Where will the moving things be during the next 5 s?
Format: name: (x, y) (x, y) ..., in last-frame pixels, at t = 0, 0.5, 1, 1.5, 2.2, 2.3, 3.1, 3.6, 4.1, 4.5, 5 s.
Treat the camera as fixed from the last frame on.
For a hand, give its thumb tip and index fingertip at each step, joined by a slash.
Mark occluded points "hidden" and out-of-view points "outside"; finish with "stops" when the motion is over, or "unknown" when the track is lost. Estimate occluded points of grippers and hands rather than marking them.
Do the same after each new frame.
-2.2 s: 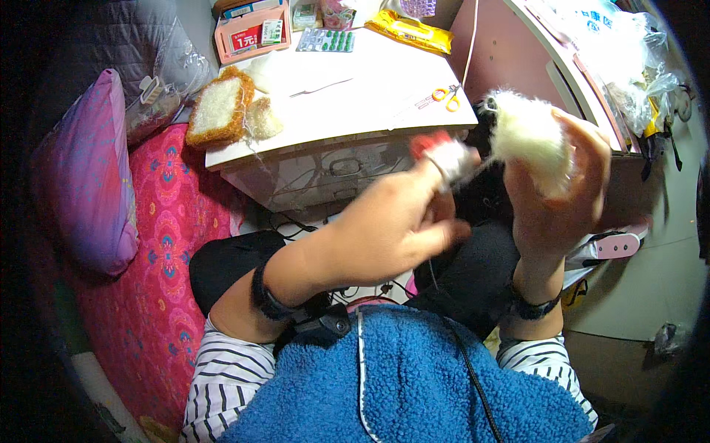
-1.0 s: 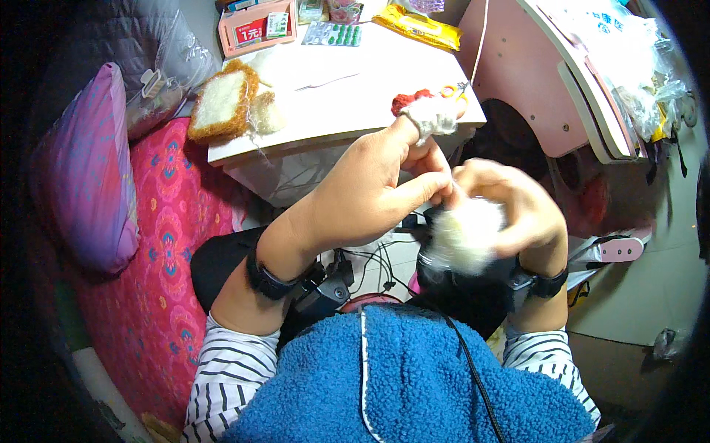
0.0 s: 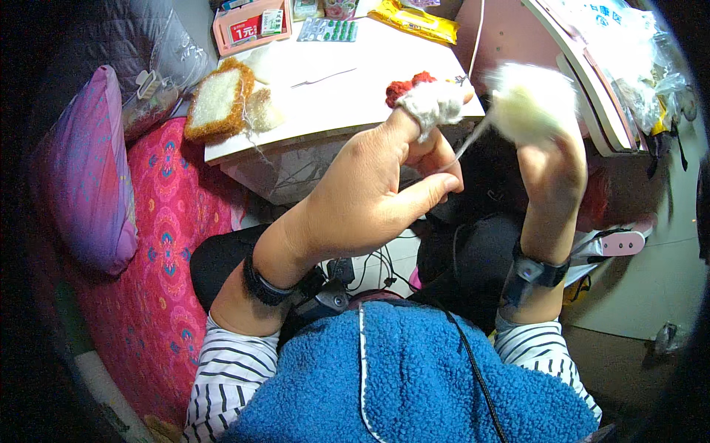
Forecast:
fluffy cream yarn ball: (531, 103) (505, 106) (478, 133) (446, 218) (459, 183) (443, 220) (454, 195) (505, 240) (577, 163) (518, 231) (489, 195)
left hand: (452, 181)/(452, 137) (455, 186)/(456, 139) (447, 190)/(460, 107) (444, 186)/(453, 110) (444, 182)/(451, 122) (444, 180)/(450, 120) (448, 179)/(452, 108) (443, 170)/(446, 114) (439, 175)/(446, 115) (430, 163)/(434, 112) (421, 153)/(423, 86)
right hand: (534, 129)/(529, 96) (511, 121)/(518, 99) (474, 148)/(490, 116) (470, 206)/(466, 163) (452, 175)/(463, 142) (467, 189)/(469, 154) (465, 182)/(473, 151) (511, 220)/(496, 165) (570, 158)/(546, 131) (527, 196)/(500, 169) (519, 210)/(472, 142)

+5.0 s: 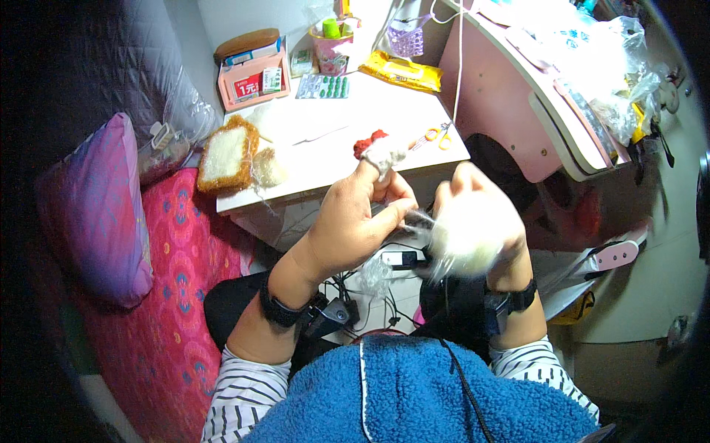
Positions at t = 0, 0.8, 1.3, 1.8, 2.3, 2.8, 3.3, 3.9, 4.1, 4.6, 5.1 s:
fluffy cream yarn ball: (467, 236) (466, 219) (441, 200) (503, 173) (489, 163) (476, 139) (480, 180) (590, 159) (609, 166) (653, 191) (645, 186)
tangled clump of white yarn: hidden hidden hidden hidden hidden hidden (384, 224) (472, 139) (489, 146) (517, 181) (544, 199)
left hand: (407, 205)/(405, 144) (415, 231)/(416, 155) (448, 297)/(426, 194) (418, 214)/(393, 135) (406, 194)/(387, 132) (402, 192)/(389, 133) (399, 191)/(392, 140) (325, 159)/(324, 124) (238, 142)/(246, 112) (190, 153)/(191, 136) (346, 201)/(326, 143)
right hand: (493, 246)/(452, 190) (507, 230)/(447, 182) (430, 218)/(444, 180) (520, 196)/(507, 159) (507, 188)/(481, 139) (501, 155)/(454, 110) (502, 165)/(458, 135) (600, 143)/(575, 112) (619, 144)/(598, 118) (662, 206)/(650, 158) (665, 209)/(643, 148)

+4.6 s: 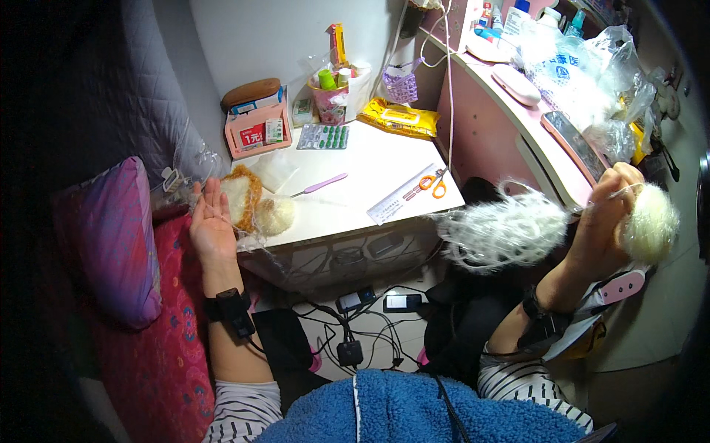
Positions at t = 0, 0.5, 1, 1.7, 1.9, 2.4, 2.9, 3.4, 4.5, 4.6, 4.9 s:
fluffy cream yarn ball: (649, 223) (639, 220) (630, 209) (597, 212) (590, 206) (629, 208) (581, 225) (605, 212) (508, 200) (495, 184) (423, 216)
tangled clump of white yarn: (501, 230) (526, 248) (489, 235) (500, 252) (459, 264) (432, 300) (497, 268) (434, 279) (354, 278) (348, 277) (315, 275)
left hand: (198, 198)/(200, 181) (336, 253)/(316, 199) (396, 274)/(394, 250) (422, 304)/(417, 259) (418, 283)/(429, 257) (322, 305)/(322, 302) (355, 307)/(349, 285) (388, 293)/(389, 297) (435, 290)/(438, 244) (425, 281)/(424, 243) (331, 254)/(312, 180)
right hand: (660, 237)/(645, 186) (663, 241)/(636, 178) (662, 237)/(641, 170) (630, 233)/(582, 162) (611, 213)/(577, 168) (650, 255)/(628, 174) (630, 247)/(595, 161) (628, 220)/(597, 159) (503, 229)/(538, 153) (479, 214)/(536, 154) (426, 228)/(424, 197)

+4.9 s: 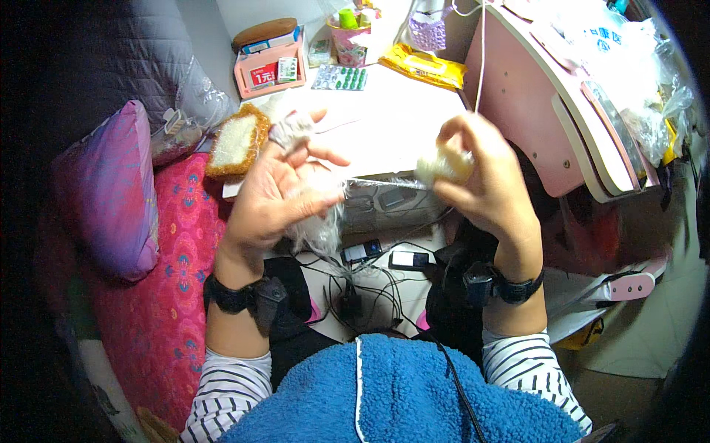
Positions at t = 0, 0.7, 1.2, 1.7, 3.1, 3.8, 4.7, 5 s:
fluffy cream yarn ball: (446, 166) (459, 195) (462, 252) (556, 183) hidden hidden hidden hidden
tangled clump of white yarn: (318, 221) (372, 200) (356, 196) (404, 194) (654, 154) (557, 132) (539, 165) (551, 198)
left hand: (338, 197)/(323, 115) (363, 201)/(372, 141) (345, 178)/(341, 122) (353, 176)/(397, 199) (345, 253)/(346, 235) (360, 247)/(358, 235) (368, 241)/(369, 226) (381, 251)/(384, 232)
right hand: (447, 181)/(449, 145) (505, 200)/(429, 157) (517, 250)/(449, 226) (580, 167)/(545, 137) unknown

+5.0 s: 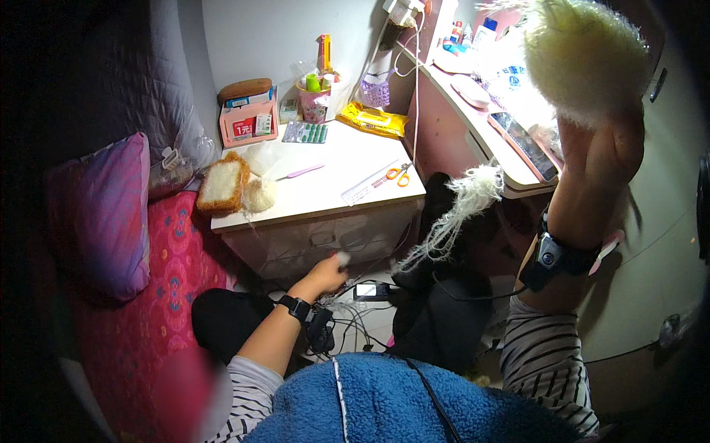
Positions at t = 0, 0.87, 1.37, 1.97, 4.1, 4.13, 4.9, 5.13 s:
fluffy cream yarn ball: (584, 60) (593, 24) (501, 85) (398, 161) (362, 218) stops
tangled clump of white yarn: (466, 202) (354, 239) (371, 247) hidden (334, 221) stops
left hand: (345, 278)/(347, 262) (322, 275)/(312, 284) (296, 304)/(298, 297) (366, 236)/(356, 192) (335, 220)/(323, 181) (334, 220)/(323, 182) (341, 222)/(327, 182) (340, 222)/(324, 179)
right hand: (639, 93)/(599, 25) (653, 74)/(611, 4) unknown

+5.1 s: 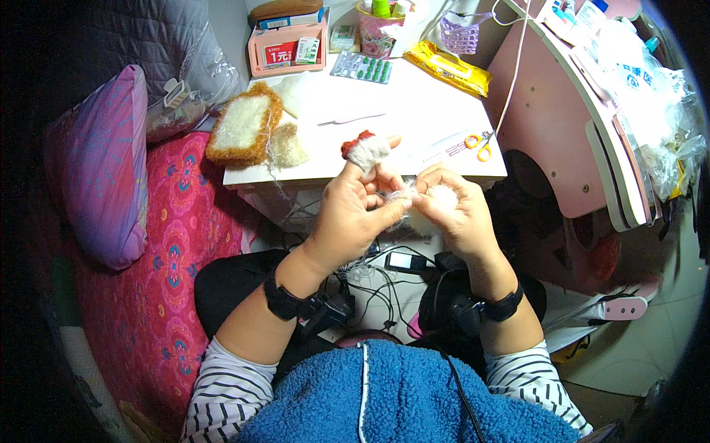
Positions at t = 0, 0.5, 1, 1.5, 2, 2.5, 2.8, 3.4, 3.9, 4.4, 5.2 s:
fluffy cream yarn ball: (439, 202) (454, 217) (469, 199) (449, 227) (496, 203) (593, 231) hidden (458, 208) (417, 201) (416, 196) (465, 155)
tangled clump of white yarn: (402, 204) (387, 192) (384, 193) (389, 205) (378, 184) (313, 172) (330, 184) hidden hidden hidden hidden
left hand: (409, 204)/(392, 137) (362, 182)/(365, 132) (365, 183)/(369, 130) (380, 186)/(378, 132) (324, 158)/(330, 118) (271, 124)/(281, 94) (299, 145)/(308, 113) (431, 221)/(416, 149) (400, 204)/(402, 153) (377, 175)/(371, 139) (400, 191)/(390, 143)
right hand: (415, 200)/(418, 197) (464, 192)/(452, 194) (446, 195)/(451, 168) (424, 228)/(423, 221) (479, 195)/(483, 191) (588, 208)/(590, 201) unknown

